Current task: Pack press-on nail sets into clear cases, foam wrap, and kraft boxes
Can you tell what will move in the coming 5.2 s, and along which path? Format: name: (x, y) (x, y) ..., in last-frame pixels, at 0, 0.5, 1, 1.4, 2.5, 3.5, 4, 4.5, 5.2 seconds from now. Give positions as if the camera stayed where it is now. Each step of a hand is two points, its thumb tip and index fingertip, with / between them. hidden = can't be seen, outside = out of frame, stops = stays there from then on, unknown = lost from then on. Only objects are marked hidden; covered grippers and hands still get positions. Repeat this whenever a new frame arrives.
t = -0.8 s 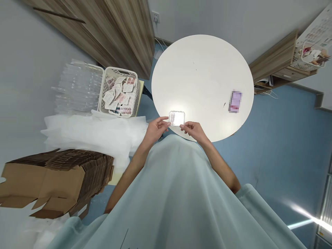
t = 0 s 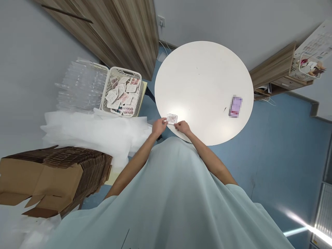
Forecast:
clear plastic case of press-on nails: (172, 119) (170, 120) (170, 120) (170, 120) (170, 120) (172, 119) (173, 119) (177, 119) (190, 126)
white foam wrap sheet: hidden hidden (117, 137) (109, 142) (192, 113) (196, 113) (196, 116) (195, 117) (195, 118)
left hand: (168, 122)/(167, 119) (138, 128)/(137, 124) (116, 140)/(109, 135) (102, 142)/(107, 137) (191, 118)/(188, 118) (190, 115)/(186, 114) (174, 120)/(174, 114) (174, 125)/(176, 114) (186, 130)/(191, 121)
right hand: (175, 124)/(176, 130) (160, 123)/(163, 127) (122, 132)/(126, 134) (104, 136)/(113, 134) (199, 117)/(199, 119) (205, 115)/(205, 117) (207, 115)/(207, 116) (206, 117)/(209, 115) (206, 133)/(207, 134)

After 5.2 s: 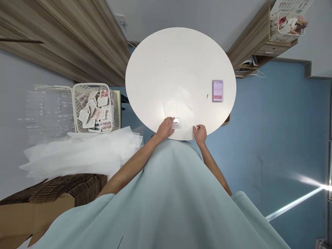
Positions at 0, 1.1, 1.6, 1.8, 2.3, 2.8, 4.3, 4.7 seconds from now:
white foam wrap sheet: (179, 114) (171, 111) (171, 113) (171, 113) (171, 112) (172, 114) (170, 107) (170, 119)
left hand: (172, 129)/(175, 118) (170, 125)/(170, 125) (168, 125)/(169, 126) (169, 126)/(169, 126) (172, 127)/(175, 121) (172, 134)/(177, 125) (169, 120)/(174, 114) (173, 134)/(171, 124)
right hand: (194, 127)/(196, 127) (171, 131)/(171, 132) (180, 124)/(181, 123) (178, 123)/(180, 123) (178, 124)/(181, 123) (178, 124)/(181, 127) (174, 122)/(172, 115) (175, 132)/(174, 125)

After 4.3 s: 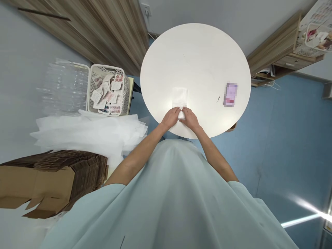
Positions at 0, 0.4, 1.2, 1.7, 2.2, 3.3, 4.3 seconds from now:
white foam wrap sheet: (180, 102) (178, 115) (179, 109) (178, 118) (178, 111) (158, 114) (156, 115)
left hand: (176, 116)/(182, 110) (177, 130)/(177, 119) (175, 112)/(177, 105) (177, 129)/(179, 118) (176, 112)/(172, 114) (155, 117)/(154, 113) (141, 147)/(138, 144)
right hand: (181, 118)/(180, 111) (180, 128)/(180, 121) (183, 111)/(181, 106) (180, 127)/(179, 119) (182, 111)/(183, 111) (160, 124)/(161, 117) (165, 137)/(163, 129)

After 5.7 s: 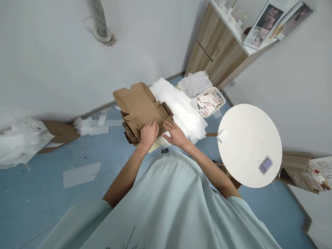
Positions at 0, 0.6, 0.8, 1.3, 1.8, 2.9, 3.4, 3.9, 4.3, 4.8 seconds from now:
brown kraft mailer box: (140, 111) (140, 107) (161, 105) (247, 133) (264, 152) (243, 149) (244, 149) (244, 150) (246, 148) (246, 146)
left hand: (157, 124)/(159, 126) (153, 120)/(159, 116) (163, 118)/(169, 110) (237, 143)/(245, 143) (249, 159)/(254, 163) (225, 152)/(225, 153) (227, 151)/(227, 151) (226, 149)/(232, 144) (229, 142)/(228, 137) (234, 145)/(231, 143)
right hand: (162, 135)/(160, 125) (163, 135)/(161, 130) (185, 127)/(183, 121) (266, 145)/(262, 138) (268, 166)/(264, 162) (246, 154)/(248, 149) (235, 161)/(246, 151) (235, 162)/(245, 153) (238, 159)/(246, 153) (236, 157)/(244, 151)

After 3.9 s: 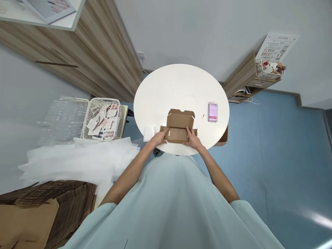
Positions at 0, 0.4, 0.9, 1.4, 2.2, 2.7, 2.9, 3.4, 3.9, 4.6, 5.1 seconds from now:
white foam wrap sheet: (149, 133) (149, 133) (149, 133) (149, 133) (149, 133) (149, 133) (149, 133) (149, 133) (150, 134) (164, 133) (176, 135)
left hand: (166, 142)/(170, 129) (162, 134)/(158, 129) (165, 134)/(163, 133) (168, 133)/(165, 133) (165, 134)/(165, 136) (165, 134)/(165, 135) (165, 134)/(165, 135) (165, 135)/(165, 136) (151, 137)/(144, 135) (161, 133)/(162, 129) (172, 134)/(170, 130)
right hand: (184, 143)/(186, 126) (183, 139)/(186, 125) (180, 139)/(183, 125) (181, 140)/(183, 125) (191, 133)/(194, 128) (186, 136)/(187, 138) (185, 136)/(186, 137) (187, 138)/(187, 138) (187, 137)/(188, 139) (178, 135)/(180, 127) (181, 133)/(180, 132)

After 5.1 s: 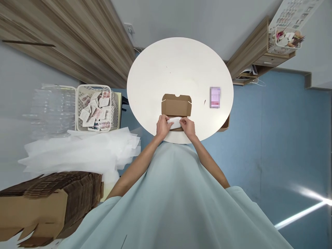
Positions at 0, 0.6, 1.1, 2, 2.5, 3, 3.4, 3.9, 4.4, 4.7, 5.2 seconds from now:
brown kraft mailer box: (176, 113) (177, 113) (177, 114) (177, 119) (177, 120) (177, 121) (177, 121) (179, 122) (182, 124) stops
left hand: (171, 122)/(168, 119) (171, 126)/(174, 122) (168, 106)/(160, 94) (170, 127)/(167, 112) (166, 130)/(167, 121) (167, 130)/(170, 127) (165, 130)/(167, 125) (168, 125)/(167, 121) (172, 124)/(171, 120) (173, 124)/(171, 120) (174, 122)/(172, 121)
right hand: (181, 122)/(179, 120) (182, 125)/(178, 126) (189, 110)/(195, 106) (186, 126)/(188, 115) (187, 131)/(187, 123) (185, 132)/(185, 133) (187, 131)/(185, 127) (189, 125)/(189, 123) (193, 125)/(193, 124) stops

